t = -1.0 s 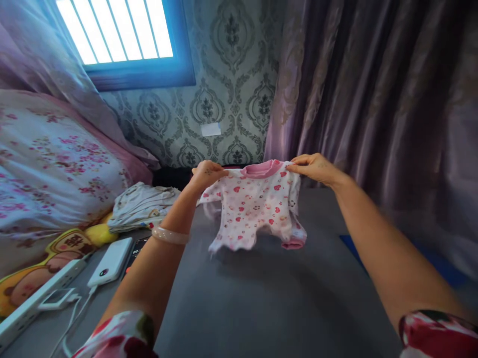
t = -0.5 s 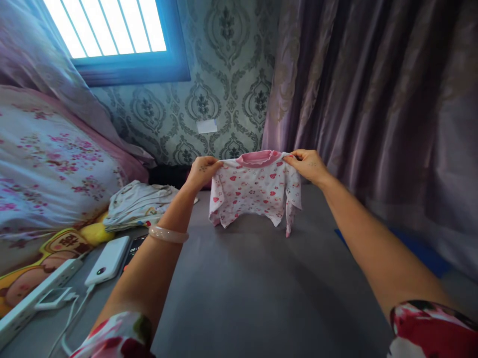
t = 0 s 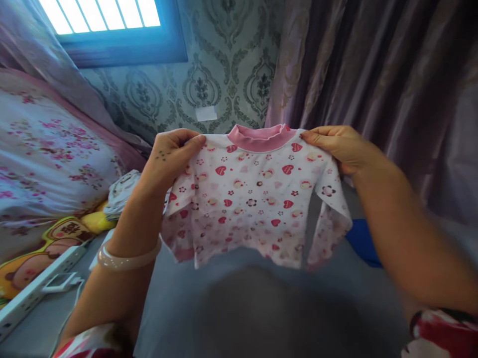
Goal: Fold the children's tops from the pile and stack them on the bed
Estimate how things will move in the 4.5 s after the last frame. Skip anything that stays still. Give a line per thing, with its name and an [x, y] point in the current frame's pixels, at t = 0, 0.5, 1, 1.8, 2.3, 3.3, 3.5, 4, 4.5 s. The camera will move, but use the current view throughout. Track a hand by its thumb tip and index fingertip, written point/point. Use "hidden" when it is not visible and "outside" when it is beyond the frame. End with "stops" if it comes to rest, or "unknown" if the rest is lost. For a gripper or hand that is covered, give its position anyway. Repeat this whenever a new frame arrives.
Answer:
white and pink heart-print children's top: [252, 196] [252, 248] [253, 252] [249, 231] [249, 233] [252, 226] [246, 224] stops
left hand: [206, 142]/[206, 148] [229, 203]/[229, 207] [230, 204]/[229, 205] [229, 192]/[228, 194] [241, 192]/[239, 194] [246, 194]/[246, 193] [263, 199]/[265, 199] [276, 200]/[277, 200] [279, 203]/[278, 199]

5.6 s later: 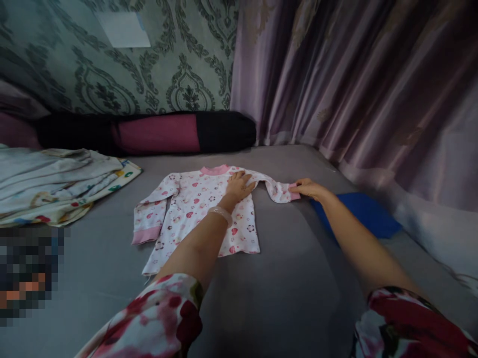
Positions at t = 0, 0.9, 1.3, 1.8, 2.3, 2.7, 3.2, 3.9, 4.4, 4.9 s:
left hand: [254, 183]/[252, 176] [257, 185]/[249, 174] [252, 185]/[247, 174] [257, 185]/[249, 174] [257, 185]/[249, 174] [252, 188]/[245, 177] [259, 255]/[253, 242] [263, 246]/[262, 244] [266, 249]/[265, 248] [232, 260]/[234, 252]
right hand: [290, 189]/[293, 189] [306, 175]/[303, 173] [248, 176]/[245, 172] [258, 177]/[259, 172] [284, 176]/[286, 172] [272, 175]/[274, 169] [229, 175]/[234, 167] [229, 175]/[234, 167] [229, 175]/[234, 167] [219, 178]/[225, 167]

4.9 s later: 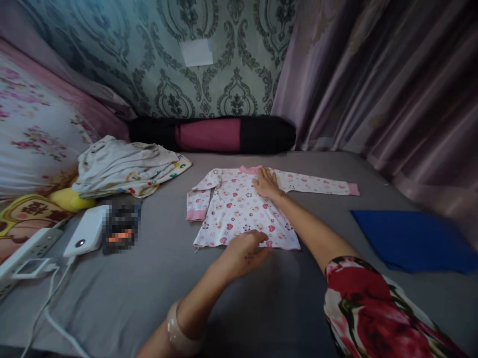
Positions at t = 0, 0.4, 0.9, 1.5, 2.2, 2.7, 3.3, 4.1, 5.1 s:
left hand: [270, 250]/[270, 245] [202, 217]/[201, 218] [195, 209]/[190, 214] [193, 208]/[191, 208] [166, 183]/[165, 178] [162, 161]/[163, 154] [168, 177]/[166, 169] [226, 194]/[227, 186] [229, 198]/[226, 190]
right hand: [256, 178]/[261, 168] [256, 174]/[261, 167] [230, 177]/[235, 170] [232, 175]/[237, 169] [232, 176]/[235, 170] [220, 173]/[217, 174] [209, 181]/[210, 173] [228, 188]/[226, 181] [258, 203]/[261, 192]

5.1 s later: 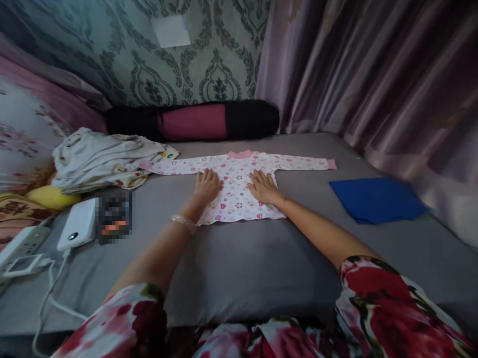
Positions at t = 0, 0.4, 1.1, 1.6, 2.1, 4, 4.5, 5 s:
left hand: [220, 182]/[217, 176] [238, 203]/[240, 196] [216, 209]/[214, 198] [199, 208]/[197, 207] [198, 210]/[195, 207] [258, 177]/[256, 171] stops
right hand: [248, 185]/[250, 174] [242, 209]/[240, 195] [274, 206]/[270, 193] [280, 208]/[283, 211] [282, 209]/[285, 215] unknown

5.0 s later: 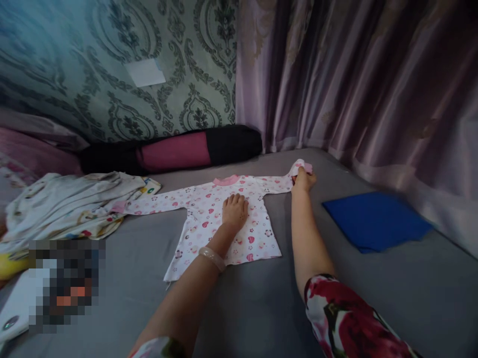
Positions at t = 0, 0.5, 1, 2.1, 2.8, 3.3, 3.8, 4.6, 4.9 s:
left hand: [246, 201]/[245, 199] [255, 177]/[258, 175] [257, 177]/[257, 177] [269, 190]/[262, 178] [236, 183]/[234, 181] [208, 187]/[210, 189] [213, 194]/[211, 185] [207, 195]/[205, 186] [206, 197]/[205, 187]
right hand: [298, 166]/[300, 165] [312, 159]/[315, 159] [313, 154]/[315, 154] [306, 144]/[305, 150] [264, 153]/[266, 155] [214, 192]/[213, 186] [247, 168]/[245, 167] [232, 191]/[232, 183] [230, 194]/[234, 185]

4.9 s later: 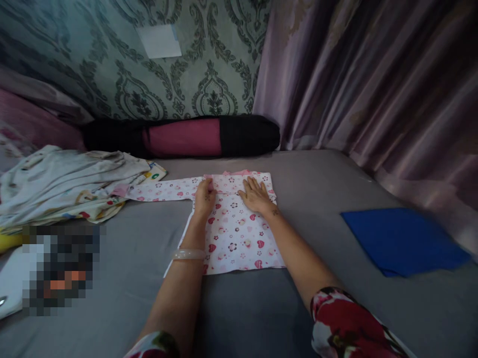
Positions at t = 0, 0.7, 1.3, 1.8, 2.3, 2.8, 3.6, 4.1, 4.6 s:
left hand: [214, 190]/[214, 179] [214, 191]/[214, 180] [216, 189]/[214, 181] [219, 191]/[218, 185] [211, 189]/[208, 181] [200, 186]/[198, 178] [156, 194]/[149, 191] [147, 186]/[142, 192] [143, 184]/[143, 186]
right hand: [239, 191]/[244, 181] [255, 184]/[265, 176] [253, 181]/[263, 173] [252, 182]/[262, 174] [222, 192]/[230, 182] [207, 191]/[214, 180] [203, 192]/[206, 183] [198, 188]/[199, 185] [188, 191]/[194, 184]

